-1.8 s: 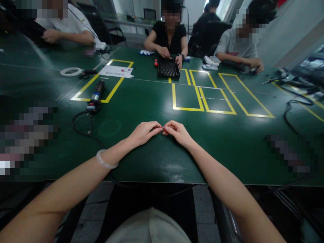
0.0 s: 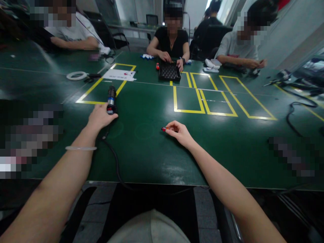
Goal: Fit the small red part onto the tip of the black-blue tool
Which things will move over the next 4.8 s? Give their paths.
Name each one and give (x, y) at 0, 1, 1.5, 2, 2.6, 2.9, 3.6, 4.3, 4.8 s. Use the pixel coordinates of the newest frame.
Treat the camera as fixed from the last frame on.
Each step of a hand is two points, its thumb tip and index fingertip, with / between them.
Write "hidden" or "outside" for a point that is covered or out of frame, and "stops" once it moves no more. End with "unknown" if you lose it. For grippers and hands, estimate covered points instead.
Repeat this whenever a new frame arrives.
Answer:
black-blue corded electric screwdriver: (111, 101) (158, 118) (160, 118) (159, 116) (125, 103) (108, 98) (99, 98) stops
small red part: (164, 129) (162, 130) (160, 129) (156, 128) hidden hidden hidden (161, 125) (163, 130)
left hand: (118, 115)/(111, 107) (160, 136)/(158, 120) (160, 135)/(159, 120) (159, 130)/(157, 118) (126, 116)/(120, 106) (110, 112)/(102, 104) (100, 107)/(93, 106) (160, 127)/(161, 124) (163, 132)/(164, 129)
right hand: (165, 131)/(167, 129) (163, 132)/(165, 130) (163, 131)/(162, 131) (163, 135)/(159, 130) (167, 132)/(164, 131) (167, 132)/(164, 132) (166, 133)/(163, 133) (165, 130)/(164, 128) (163, 132)/(166, 128)

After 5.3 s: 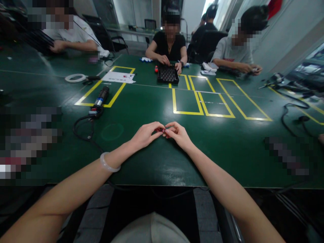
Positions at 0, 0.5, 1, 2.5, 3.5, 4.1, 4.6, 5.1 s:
black-blue corded electric screwdriver: (100, 101) (100, 101) (100, 101) (161, 122) (153, 114) (113, 100) (108, 99) (107, 100)
left hand: (163, 133)/(165, 132) (163, 134)/(165, 130) (161, 129)/(161, 128) (162, 138)/(161, 124) (151, 128)/(148, 117) (117, 110)/(109, 105) (112, 110)/(106, 107) (127, 107)/(130, 107)

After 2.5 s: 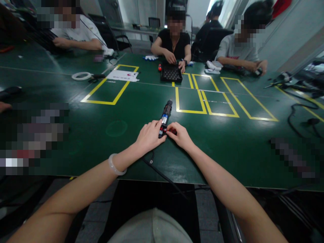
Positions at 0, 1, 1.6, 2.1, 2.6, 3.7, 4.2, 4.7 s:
black-blue corded electric screwdriver: (165, 119) (156, 111) (117, 97) (112, 96) stops
left hand: (164, 135)/(164, 121) (154, 126)/(151, 114) (121, 107)/(113, 102) (117, 107)/(111, 104) (131, 104)/(133, 104) (165, 131)/(166, 129) (142, 111)/(142, 107) (117, 107)/(110, 103)

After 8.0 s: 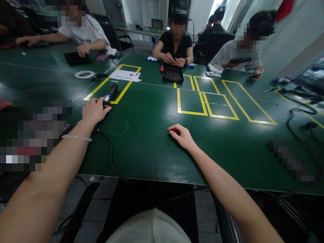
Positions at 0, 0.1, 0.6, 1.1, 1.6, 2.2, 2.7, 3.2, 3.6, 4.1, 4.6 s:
black-blue corded electric screwdriver: (109, 97) (107, 97) (106, 95) (104, 97) (104, 97) (104, 97) (104, 97) (106, 96) (119, 101) (157, 114) (160, 116)
small red part: hidden hidden hidden (129, 102) (162, 131) (164, 129) (164, 125) (163, 128) stops
left hand: (113, 107)/(105, 99) (111, 106)/(103, 99) (110, 107)/(103, 104) (129, 104)/(131, 103) (163, 129)/(167, 120) (163, 130)/(166, 127) (155, 119)/(156, 113) (111, 110)/(102, 100) (125, 115)/(118, 104) (159, 131)/(156, 119) (163, 133)/(161, 121)
right hand: (171, 132)/(168, 131) (171, 131)/(169, 130) (170, 127)/(169, 128) (169, 126)/(168, 127) (162, 133)/(161, 130) (166, 125)/(166, 129) (165, 129)/(166, 126) (165, 130)/(165, 127) (164, 131)/(164, 128) (166, 130)/(166, 127) (166, 130)/(166, 130)

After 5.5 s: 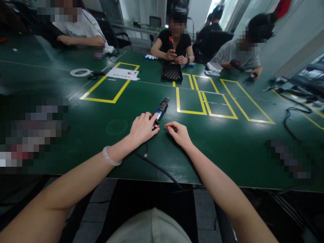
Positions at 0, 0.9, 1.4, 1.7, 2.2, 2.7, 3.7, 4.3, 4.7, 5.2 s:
black-blue corded electric screwdriver: (160, 113) (108, 94) (107, 94) (107, 94) (111, 94) (111, 94) (111, 94) (137, 105) (155, 113) (164, 117)
small red part: hidden hidden hidden hidden (158, 121) (163, 128) (164, 125) (163, 127) stops
left hand: (159, 127)/(158, 115) (111, 106)/(102, 98) (109, 108)/(100, 102) (107, 103)/(100, 102) (158, 121)/(163, 115) (162, 132)/(167, 123) (123, 107)/(113, 92) unknown

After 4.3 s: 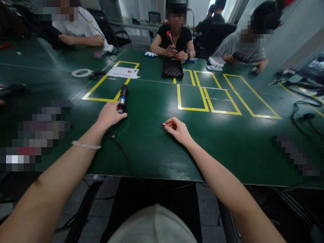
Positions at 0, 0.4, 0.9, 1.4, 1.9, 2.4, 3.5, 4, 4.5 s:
black-blue corded electric screwdriver: (135, 103) (154, 110) (163, 114) (163, 114) (162, 112) (134, 99) (111, 92) (111, 95) (111, 95)

